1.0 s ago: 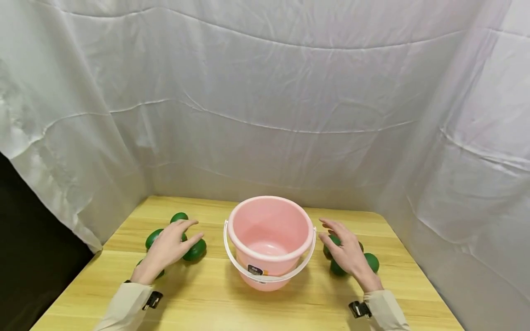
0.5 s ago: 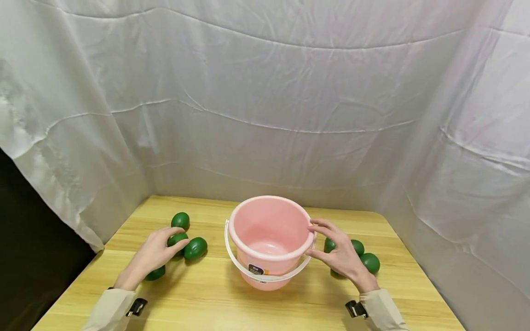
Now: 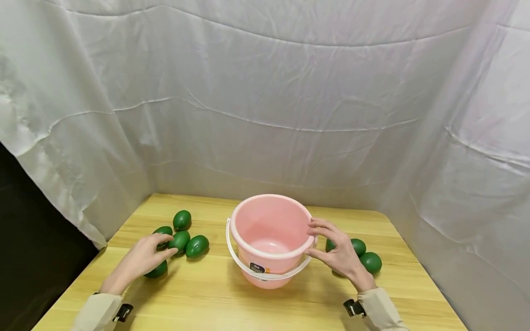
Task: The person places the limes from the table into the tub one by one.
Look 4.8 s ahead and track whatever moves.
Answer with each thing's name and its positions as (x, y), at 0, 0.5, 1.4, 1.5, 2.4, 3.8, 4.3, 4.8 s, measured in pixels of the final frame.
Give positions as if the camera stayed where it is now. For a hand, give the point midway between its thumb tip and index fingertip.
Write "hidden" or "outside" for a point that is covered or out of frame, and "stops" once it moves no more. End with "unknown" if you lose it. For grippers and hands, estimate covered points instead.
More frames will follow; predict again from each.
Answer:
green lime: (156, 268) (156, 268) (157, 264) (157, 262) (165, 239) (189, 217) (205, 213) (224, 212)
left hand: (179, 244) (170, 257) (170, 264) (171, 262) (180, 236) (198, 208) (216, 207) (234, 209)

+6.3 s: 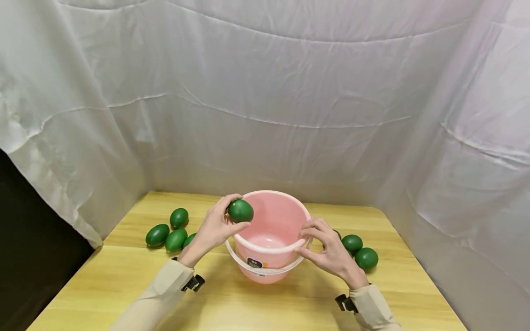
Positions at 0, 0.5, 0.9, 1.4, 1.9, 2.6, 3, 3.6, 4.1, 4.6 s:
green lime: (240, 211) (262, 231) hidden hidden hidden hidden hidden hidden hidden hidden
left hand: (247, 210) (248, 211) (245, 210) (232, 210) (218, 214) (188, 218) (175, 222) (162, 230) stops

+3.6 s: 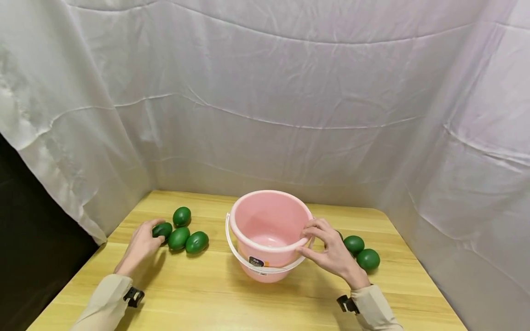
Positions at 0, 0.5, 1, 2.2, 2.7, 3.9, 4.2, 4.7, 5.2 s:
green lime: (161, 233) (162, 232) (162, 229) (162, 215) (176, 206) (215, 206) (223, 208) (236, 208) (239, 209)
left hand: (165, 229) (167, 228) (167, 226) (172, 210) (186, 201) (228, 201) (234, 205) (247, 206) (249, 208)

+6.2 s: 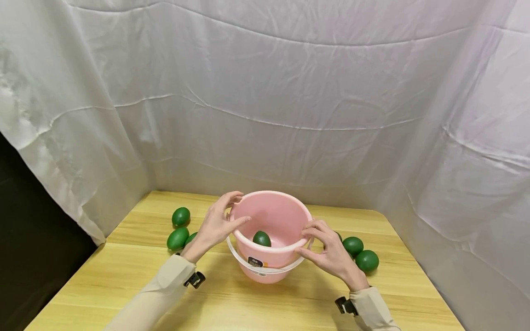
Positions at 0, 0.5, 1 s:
left hand: (247, 207) (240, 207) (230, 211)

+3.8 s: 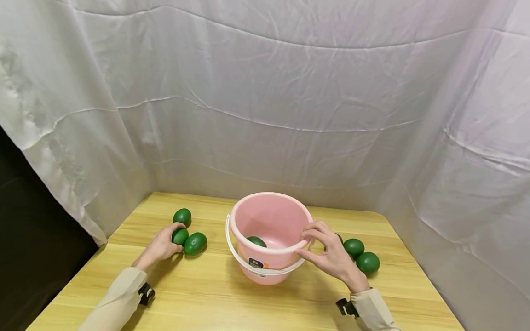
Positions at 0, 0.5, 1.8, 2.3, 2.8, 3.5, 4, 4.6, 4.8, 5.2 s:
green lime: (179, 237) (173, 231) (190, 223) (200, 220) (206, 216) (220, 208) (236, 208) (242, 210) (243, 211) (260, 240)
left hand: (185, 237) (181, 230) (200, 219) (210, 217) (217, 212) (230, 204) (244, 206) (251, 209) stops

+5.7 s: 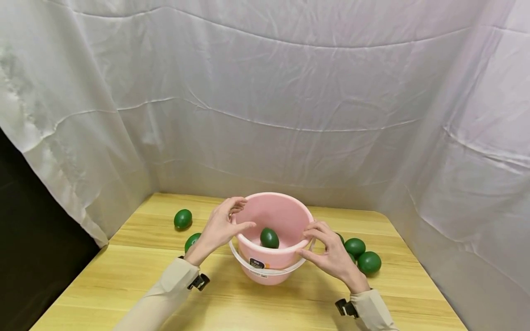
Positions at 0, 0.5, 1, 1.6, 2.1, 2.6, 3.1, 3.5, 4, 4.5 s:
green lime: (195, 244) (195, 244) (195, 244) (195, 244) (195, 244) (195, 244) (196, 244) (197, 243) (197, 239) (198, 230)
left hand: (252, 212) (248, 212) (236, 213) (216, 217) (204, 223) (197, 234) (200, 239) (204, 240) (204, 237) (208, 228)

